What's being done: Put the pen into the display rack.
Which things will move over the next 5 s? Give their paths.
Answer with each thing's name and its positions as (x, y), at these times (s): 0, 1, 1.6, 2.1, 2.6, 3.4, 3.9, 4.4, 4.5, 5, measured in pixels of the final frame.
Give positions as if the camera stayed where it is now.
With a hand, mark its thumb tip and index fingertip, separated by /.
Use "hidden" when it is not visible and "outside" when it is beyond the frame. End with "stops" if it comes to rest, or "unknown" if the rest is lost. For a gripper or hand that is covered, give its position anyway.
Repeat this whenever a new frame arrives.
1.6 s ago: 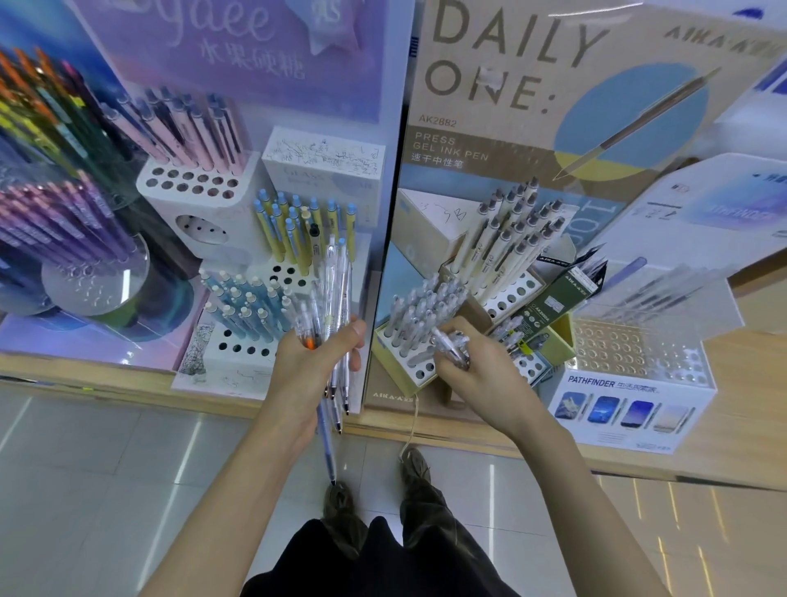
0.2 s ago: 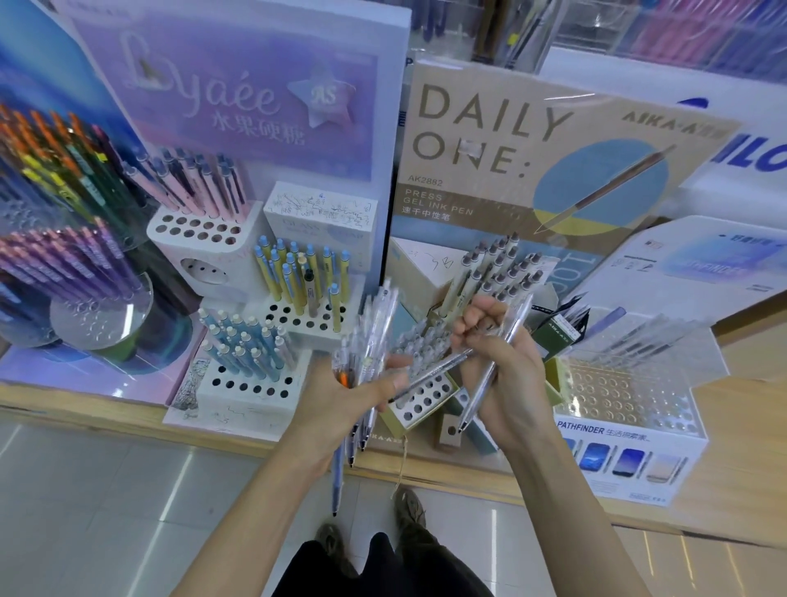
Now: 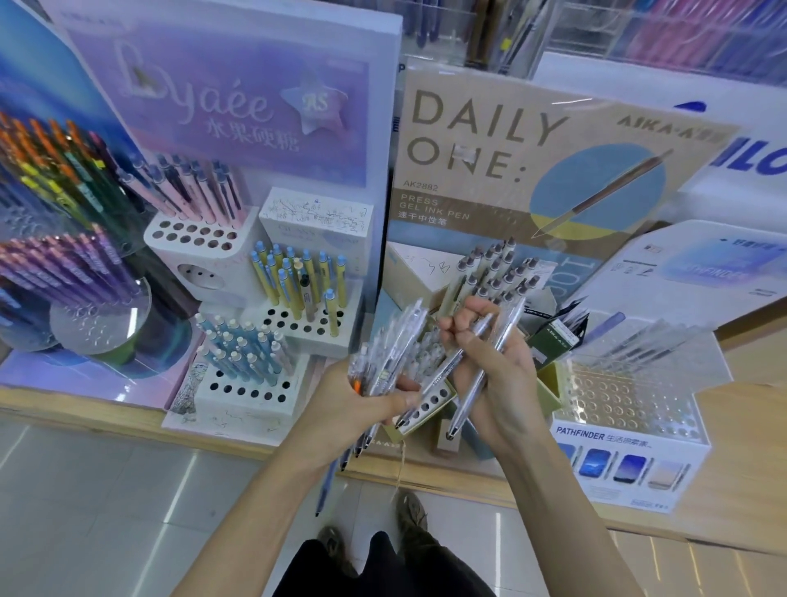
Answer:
bunch of gel pens: (381, 372) (344, 385) (328, 382) (331, 384) (336, 378) (338, 378) (340, 376) (350, 383) (348, 382) (356, 384)
clear gel pen: (444, 369) (438, 386) (442, 382) (422, 389) hidden hidden hidden hidden hidden hidden
clear gel pen: (484, 367) (485, 376) (475, 389) (433, 382) (455, 394) (446, 374) (431, 383) (427, 381) hidden hidden
blue pen with orange top: (333, 465) (318, 473) (309, 479) (312, 480) (320, 475) (324, 474) (329, 471) (340, 479) (339, 478) (334, 472)
left hand: (420, 399)/(416, 382) (377, 392)/(380, 387) (357, 381)/(353, 401) (358, 375)/(362, 389) (364, 372)/(366, 386) (362, 371)/(370, 384) (362, 370)/(364, 385) (377, 366)/(383, 391) (373, 364)/(383, 383) (378, 366)/(385, 361)
right hand: (451, 333)/(457, 303) (450, 370)/(452, 378) (443, 380)/(442, 380) (414, 383)/(427, 386) (455, 367)/(444, 371) (457, 366)/(456, 380) (436, 383)/(436, 384) (434, 388)/(427, 372) (435, 377)/(433, 354) (386, 334)/(392, 342)

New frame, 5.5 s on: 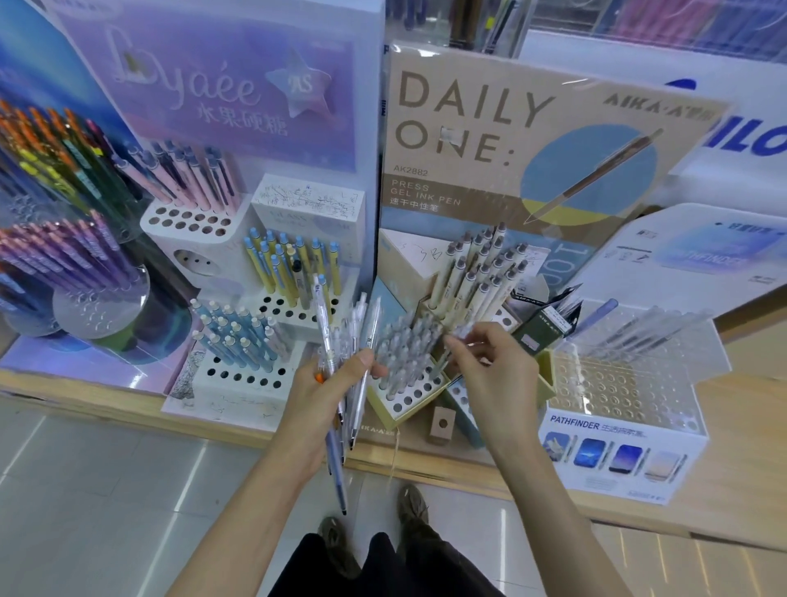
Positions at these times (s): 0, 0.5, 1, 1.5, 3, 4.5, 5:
bunch of gel pens: (347, 369) (338, 368) (337, 367) (352, 367) (335, 364) (349, 394) (321, 405)
clear gel pen: (450, 352) (441, 352) (427, 358) hidden hidden hidden hidden
clear gel pen: hidden hidden hidden (376, 367) (447, 356) hidden hidden
clear gel pen: hidden hidden hidden hidden hidden (378, 376) (428, 390)
blue pen with orange top: (332, 450) (328, 453) (325, 451) (334, 446) (334, 447) (338, 465) (319, 477)
left hand: (371, 351)/(375, 360) (360, 352)/(373, 366) (357, 351)/(368, 369) (386, 350)/(389, 362) (365, 345)/(369, 350) (384, 367)/(383, 350) (345, 373)/(345, 370)
right hand: (446, 336)/(454, 339) (433, 347)/(445, 352) (436, 361)/(433, 353) (411, 323)/(407, 319) (462, 351)/(455, 325) (388, 341)/(388, 356) (446, 369)/(448, 371)

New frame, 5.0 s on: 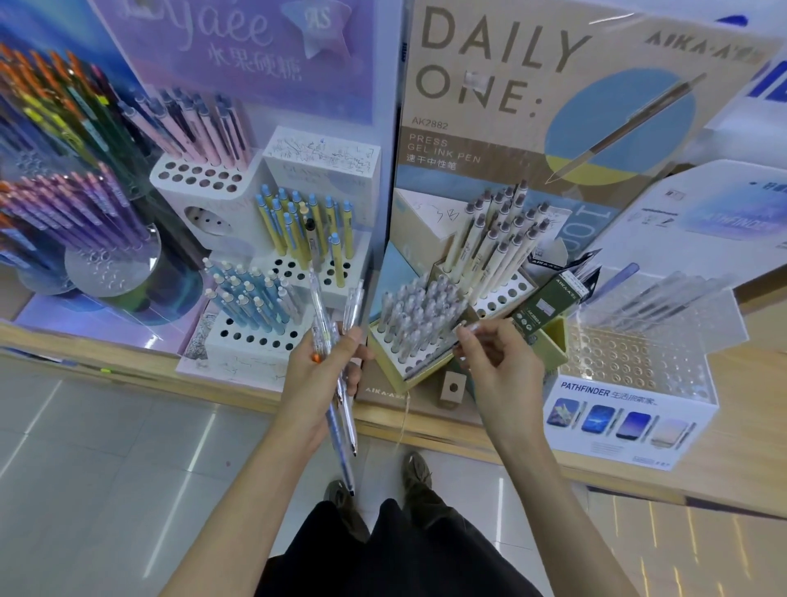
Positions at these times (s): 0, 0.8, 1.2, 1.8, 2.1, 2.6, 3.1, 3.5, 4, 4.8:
bunch of gel pens: (336, 363) (325, 343) (333, 348) (357, 370) (329, 363) (331, 371) (334, 383) (336, 380) (376, 378) (357, 380)
clear gel pen: (443, 351) (421, 349) (417, 350) hidden hidden hidden hidden hidden hidden hidden
clear gel pen: hidden hidden hidden (400, 340) (458, 343) (446, 347) (431, 350) (425, 353) hidden hidden
clear gel pen: hidden hidden hidden hidden (327, 309) (316, 321) (356, 336) (361, 333) (430, 337) (461, 329)
blue pen with orange top: (334, 431) (323, 416) (329, 421) (336, 439) (329, 428) (332, 436) (329, 432) (332, 427) (363, 424) (362, 417)
left hand: (360, 331)/(359, 331) (349, 316)/(346, 318) (359, 320)/(360, 325) (399, 349)/(410, 350) (361, 325)/(372, 333) (355, 329)/(357, 335) (353, 317)/(355, 338) (360, 317)/(351, 344) (423, 331)/(428, 334) (380, 315)/(379, 327)
right hand: (461, 330)/(463, 332) (414, 351)/(429, 362) (408, 350)/(427, 356) (409, 318)/(405, 322) (480, 307)/(477, 321) (459, 332)/(460, 336) (435, 344)/(445, 349) (426, 346)/(437, 352) (439, 302)/(442, 305) (452, 319)/(461, 336)

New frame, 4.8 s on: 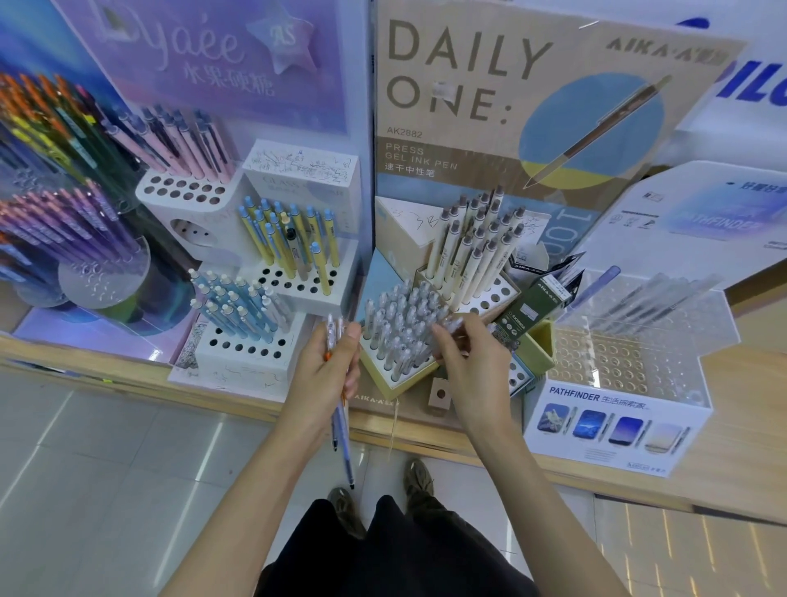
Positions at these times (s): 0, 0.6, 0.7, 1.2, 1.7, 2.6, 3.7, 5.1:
bunch of gel pens: (336, 388) (324, 378) (324, 376) (322, 373) (337, 326) hidden hidden hidden
clear gel pen: (443, 335) (425, 343) (425, 343) (419, 351) hidden hidden hidden hidden
clear gel pen: hidden hidden hidden hidden hidden (389, 336) (442, 347) hidden
clear gel pen: hidden hidden hidden hidden hidden (359, 336) (361, 353) (481, 344)
blue pen with orange top: (341, 425) (330, 412) (330, 410) (328, 409) (354, 365) (437, 265) (455, 321) (523, 297)
blue pen with orange top: hidden hidden hidden hidden hidden (427, 265) (446, 322) (512, 299)
left hand: (357, 323)/(359, 334) (335, 311)/(340, 323) (335, 309)/(341, 321) (334, 304)/(343, 317) (337, 256)/(341, 274) (401, 308)/(399, 302) (368, 318)/(358, 321) (444, 334)/(438, 300)
right hand: (433, 325)/(443, 343) (429, 341)/(433, 356) (429, 342)/(433, 355) (425, 351)/(427, 356) (342, 374)/(352, 367) (401, 290)/(401, 294) (453, 337)/(452, 313) (487, 321)/(497, 327)

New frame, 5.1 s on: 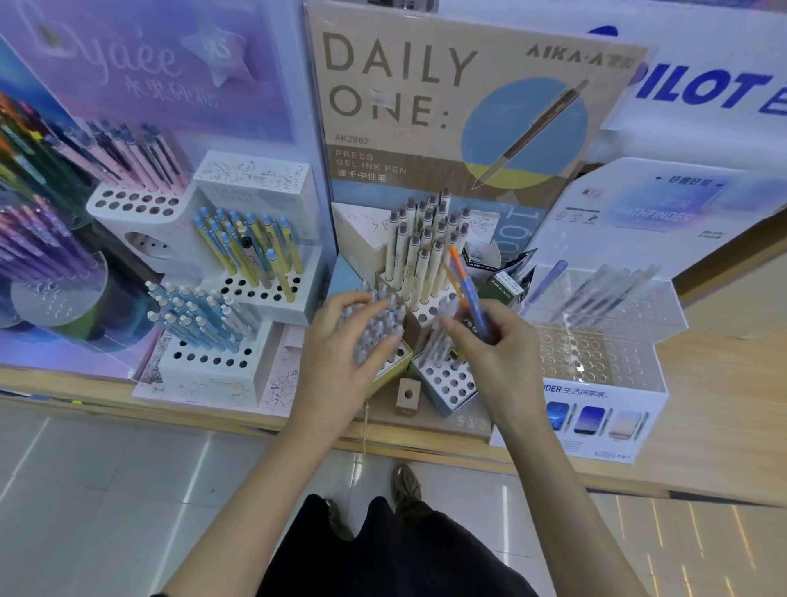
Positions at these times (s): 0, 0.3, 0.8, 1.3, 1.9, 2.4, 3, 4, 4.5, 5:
clear gel pen: (433, 341) (417, 335) (410, 337) (395, 351) hidden hidden hidden hidden hidden hidden
blue pen with orange top: (470, 293) (446, 310) (433, 319) (410, 340) (435, 308) (418, 300) (118, 328) outside outside hidden
blue pen with orange top: (460, 295) (437, 312) (426, 322) (426, 315) (426, 306) (409, 299) (125, 323) outside outside outside
left hand: (398, 333)/(392, 300) (380, 346)/(372, 310) (380, 344)/(370, 311) (379, 342)/(371, 309) (376, 348)/(362, 312) (374, 334)/(358, 298) (100, 311)/(97, 292) outside outside outside
right hand: (439, 318)/(447, 323) (425, 324)/(429, 325) (420, 328)/(424, 317) (403, 345)/(409, 334) (412, 318)/(411, 328) (406, 306)/(408, 299) (128, 342)/(116, 336) outside outside outside

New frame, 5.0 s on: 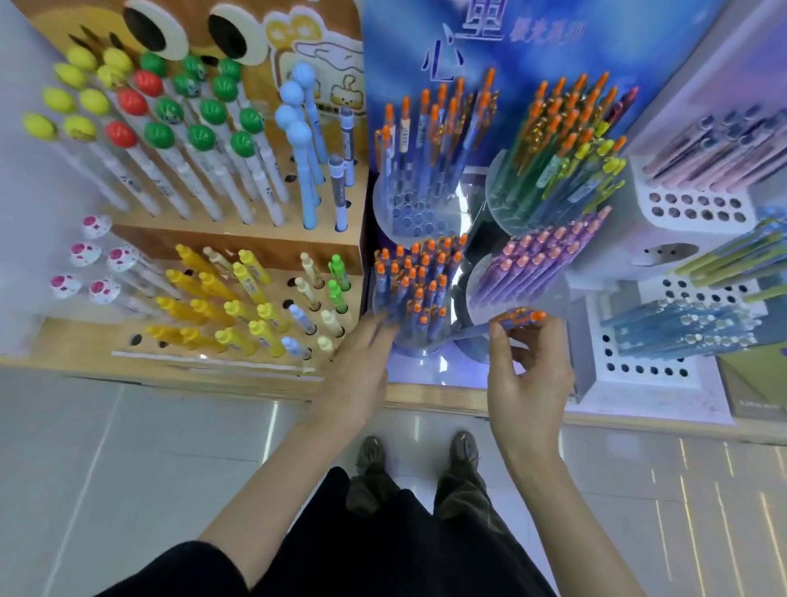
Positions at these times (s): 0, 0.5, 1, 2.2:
blue pen with orange top: (494, 326) (487, 336) (423, 331) (420, 309)
left hand: (377, 354)/(395, 311) (391, 359)/(399, 305) (380, 354)/(385, 313) (402, 309)/(400, 292)
right hand: (498, 326)/(502, 318) (487, 331)/(499, 327) (418, 331)/(426, 323) (428, 306)/(430, 285)

